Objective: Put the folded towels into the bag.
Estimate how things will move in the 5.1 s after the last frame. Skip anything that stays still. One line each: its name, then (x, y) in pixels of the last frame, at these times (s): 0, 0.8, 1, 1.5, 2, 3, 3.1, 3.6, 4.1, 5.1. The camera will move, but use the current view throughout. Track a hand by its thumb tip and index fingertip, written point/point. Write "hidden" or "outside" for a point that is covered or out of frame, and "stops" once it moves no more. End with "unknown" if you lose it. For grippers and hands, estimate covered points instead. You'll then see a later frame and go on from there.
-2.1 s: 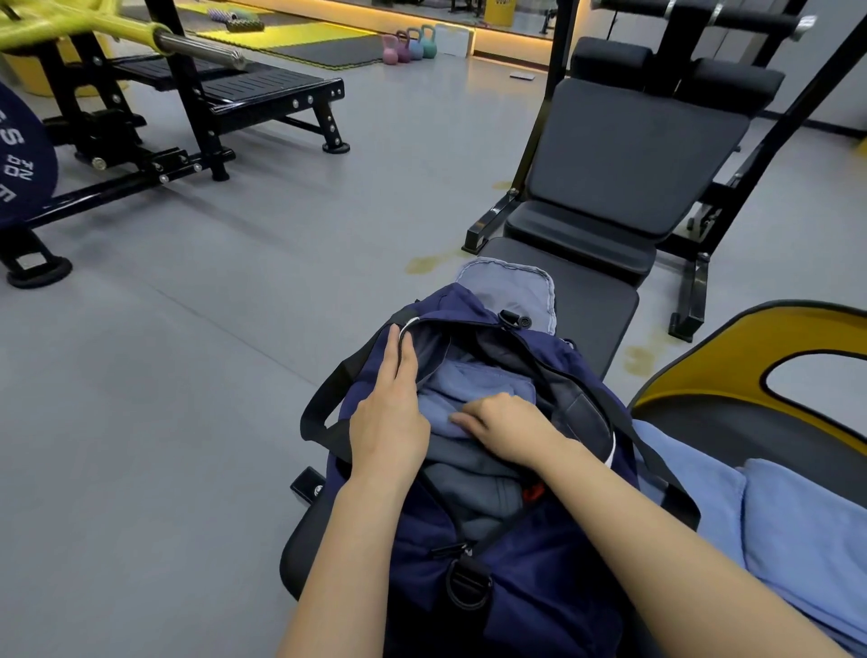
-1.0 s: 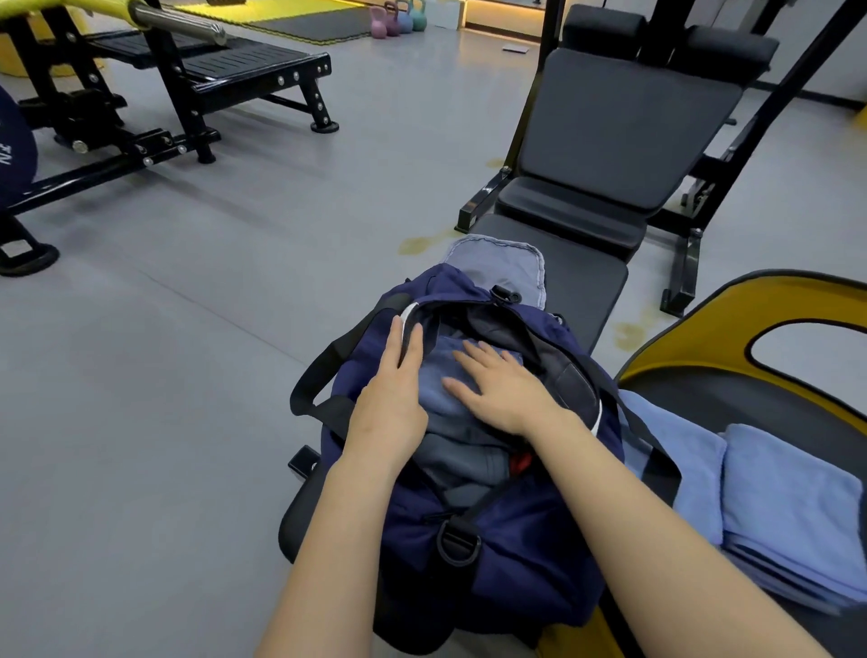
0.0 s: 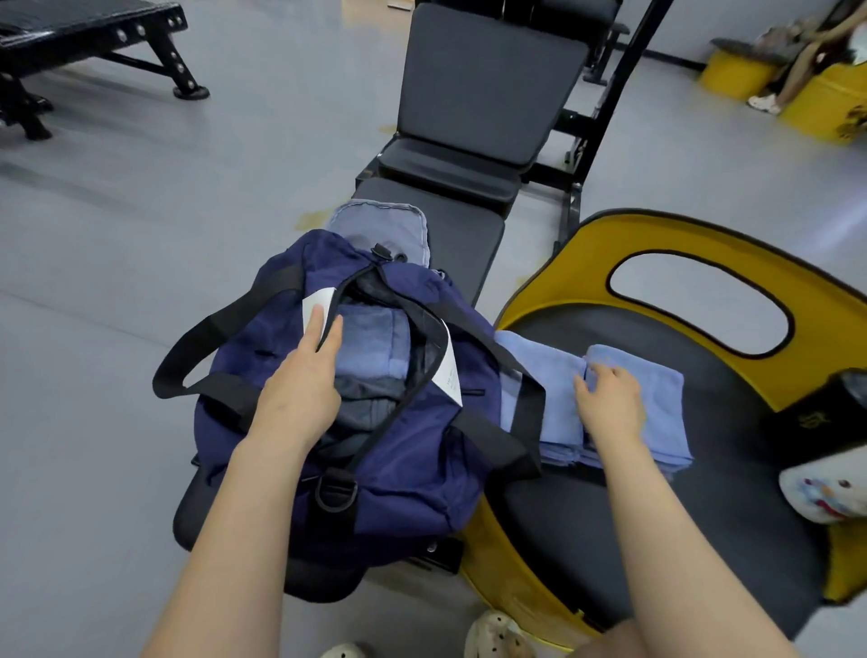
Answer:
folded blue towel: (641, 402) (592, 359) (555, 359) (576, 380) (581, 385) (574, 348) (554, 340) (402, 269) (331, 309) (345, 304)
left hand: (302, 385)/(331, 309) (302, 386)/(332, 311) (306, 386)/(333, 312) (309, 385)/(336, 314) (309, 385)/(336, 314) (291, 382)/(317, 303) (287, 381)/(310, 301) (260, 362)/(261, 283) (219, 353)/(206, 271) (250, 362)/(253, 279)
right hand: (581, 376)/(592, 371) (586, 361)/(594, 360) (543, 368)/(540, 364) (581, 368)/(588, 354) (583, 371)/(612, 365) (571, 330)/(590, 325) (552, 322)/(570, 315) (394, 262)/(414, 236) (363, 324)/(349, 301) (375, 320)/(350, 300)

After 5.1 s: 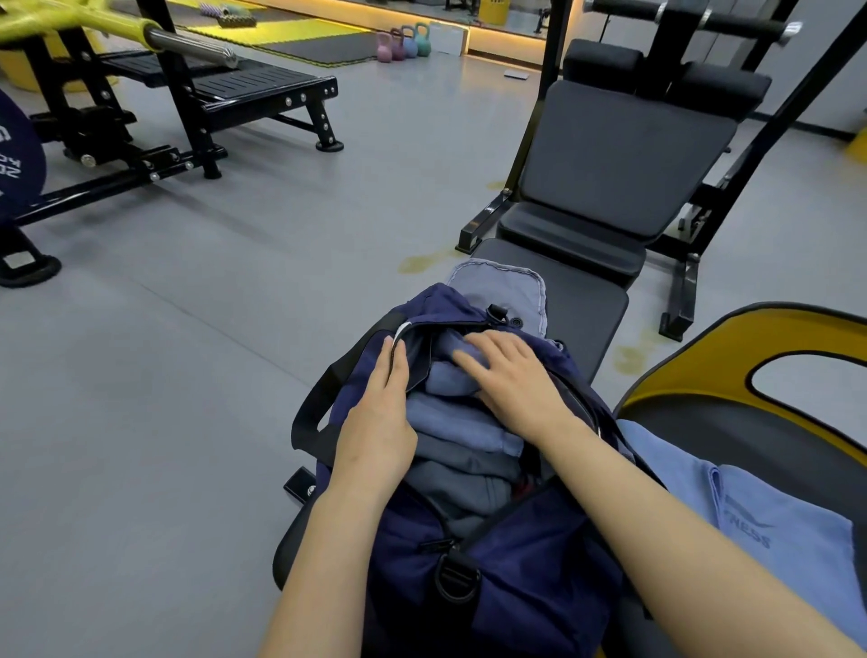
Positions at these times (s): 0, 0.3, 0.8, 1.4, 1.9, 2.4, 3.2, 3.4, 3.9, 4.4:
folded blue towel: (463, 366) (472, 375) (471, 384) (466, 391) (462, 399) stops
folded blue towel: (790, 545) (790, 545) (790, 545) (790, 545) (790, 545) (790, 545) (767, 541) (764, 546) (769, 561) (773, 577)
navy duffel bag: (463, 478) (464, 478) (465, 479) (464, 476) (462, 475) (446, 457) stops
left hand: (379, 419)/(394, 337) (379, 420)/(393, 338) (380, 422)/(395, 339) (378, 423)/(391, 336) (391, 429)/(408, 347) (508, 425)/(523, 366) (748, 574)/(751, 552) (751, 574)/(747, 545) (783, 588)/(743, 539) (789, 600)/(819, 594)
right hand: (494, 389)/(472, 365) (476, 403)/(476, 409) (449, 394)/(444, 380) (424, 441)/(415, 395) (435, 432)/(432, 385) (589, 420)/(586, 386) (742, 563)/(751, 524) (757, 582)/(758, 541) (800, 611)/(778, 576) (808, 597)/(824, 630)

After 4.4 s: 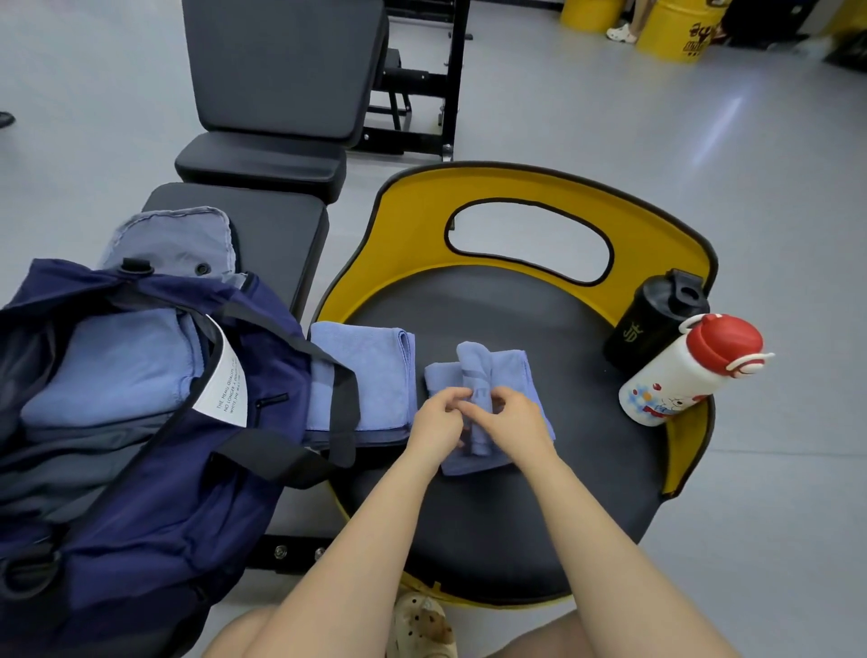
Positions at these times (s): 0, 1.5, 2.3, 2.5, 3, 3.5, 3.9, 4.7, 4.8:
folded blue towel: (475, 393) (357, 333) (186, 319) (150, 322) (84, 346) (81, 350) (111, 348) (130, 356) (127, 354)
navy duffel bag: (125, 445) (125, 445) (130, 452) (126, 451) (120, 454) (103, 456) (98, 455) stops
left hand: (454, 408)/(474, 393) (343, 328)/(357, 323) outside outside outside outside outside outside outside
right hand: (459, 400)/(480, 416) (360, 318)/(360, 313) (161, 315)/(185, 274) (118, 322)/(150, 270) (98, 355)/(64, 303) (108, 344)/(71, 334) (87, 403)/(91, 390) (54, 410)/(54, 370) (52, 411)/(50, 367)

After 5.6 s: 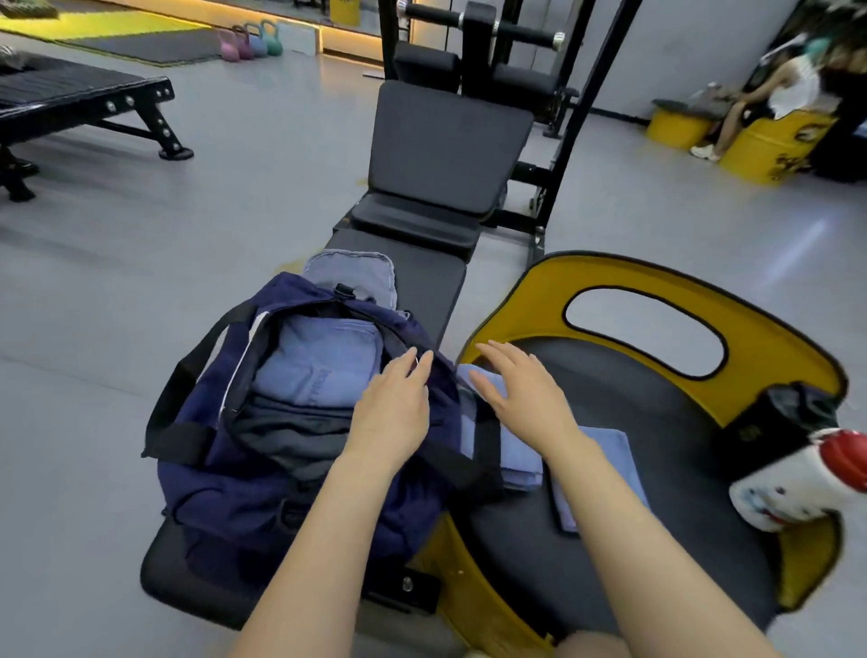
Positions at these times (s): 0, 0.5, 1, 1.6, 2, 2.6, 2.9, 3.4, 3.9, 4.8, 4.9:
folded blue towel: (603, 468) (600, 476) (586, 486) (588, 487) (587, 489) (554, 401) (461, 355) (337, 310) (313, 339) (324, 357) (324, 355)
left hand: (421, 378)/(426, 339) (445, 401)/(451, 356) (447, 406)/(453, 366) (445, 409)/(452, 369) (442, 405)/(450, 367) (426, 398)/(436, 351) (380, 396)/(388, 351) (234, 376)/(253, 321) (205, 380)/(221, 309) (209, 374)/(217, 302) (209, 372)/(219, 301)
right hand: (472, 371)/(478, 341) (549, 477)/(568, 459) (581, 480)/(566, 444) (590, 471)/(596, 473) (587, 470)/(613, 482) (558, 391)/(578, 375) (462, 348)/(479, 318) (336, 322)/(348, 280) (313, 351)/(308, 307) (269, 403)/(269, 346) (271, 393)/(272, 340)

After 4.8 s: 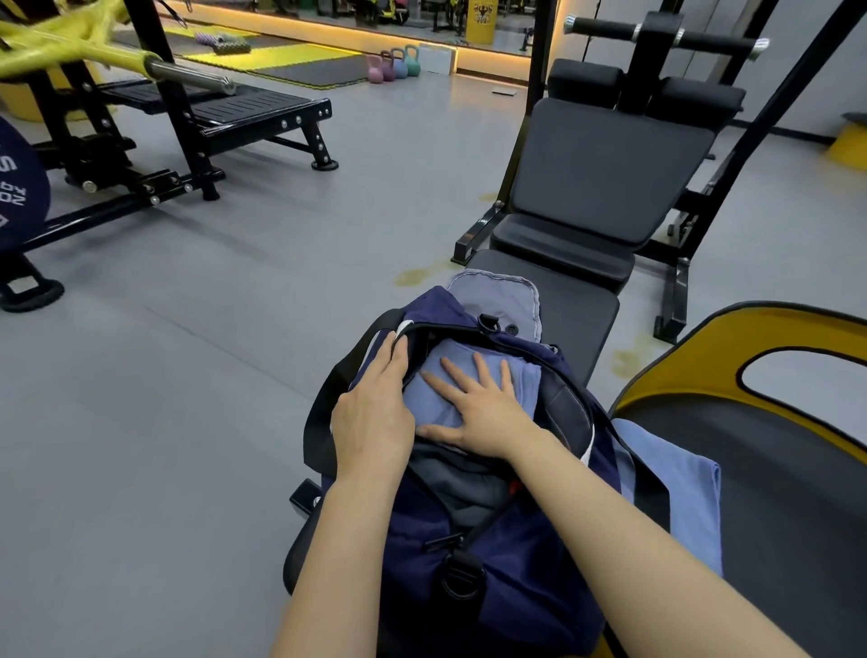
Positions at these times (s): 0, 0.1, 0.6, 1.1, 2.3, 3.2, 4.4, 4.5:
folded blue towel: (471, 387) (469, 384) (475, 387) (470, 388) (485, 400) stops
left hand: (379, 395)/(394, 323) (379, 393)/(396, 322) (380, 398)/(394, 327) (380, 400)/(394, 328) (419, 417)/(444, 353) (458, 426)/(475, 370) (464, 431)/(478, 378) (463, 430)/(477, 380)
right hand: (419, 428)/(422, 368) (420, 418)/(423, 361) (437, 407)/(439, 361) (433, 403)/(440, 369) (497, 377)/(503, 345) (620, 445)/(604, 436) (626, 504)/(632, 463) (633, 505)/(632, 468)

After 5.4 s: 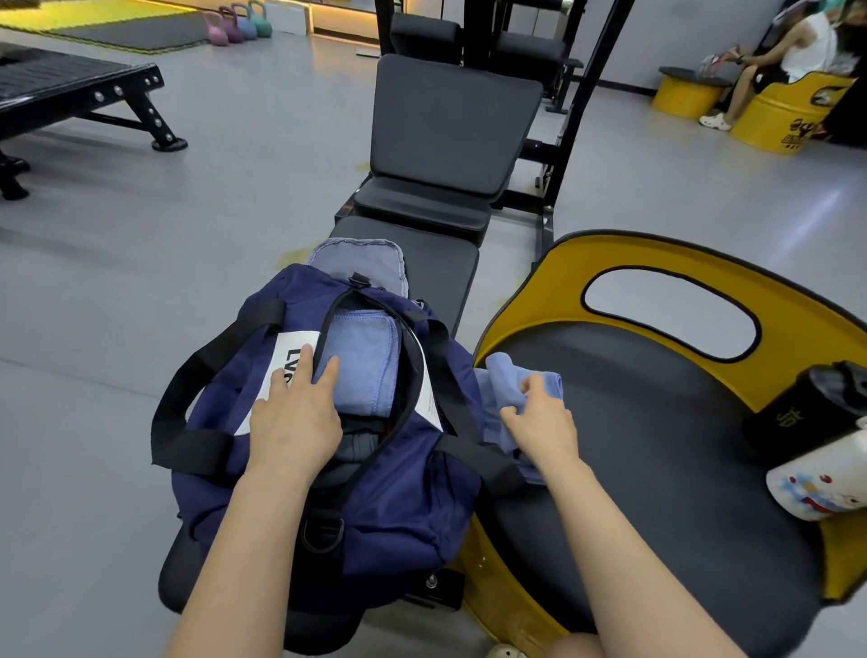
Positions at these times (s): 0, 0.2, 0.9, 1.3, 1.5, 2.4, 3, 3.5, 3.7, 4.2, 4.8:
folded blue towel: (512, 400) (511, 403) (500, 401) (505, 415) (505, 416) (471, 327) (304, 323) (314, 347) (322, 350) (328, 353) (332, 360)
navy duffel bag: (328, 423) (328, 423) (328, 423) (328, 423) (327, 426) (328, 435) stops
left hand: (324, 394)/(331, 344) (321, 395)/(330, 344) (296, 398)/(317, 341) (298, 395)/(316, 342) (286, 397)/(313, 340) (235, 377)/(259, 304) (209, 380)/(223, 302) (211, 375)/(219, 297) (218, 372)/(220, 294) (233, 377)/(234, 299) (245, 387)/(263, 309)
right hand: (520, 405)/(521, 396) (514, 407)/(498, 389) (502, 396)/(508, 388) (504, 409)/(512, 404) (503, 416)/(518, 398) (472, 321)/(481, 294) (330, 348)/(322, 287) (285, 371)/(295, 361) (285, 384)/(278, 341) (283, 382)/(278, 341) (439, 350)/(441, 328)

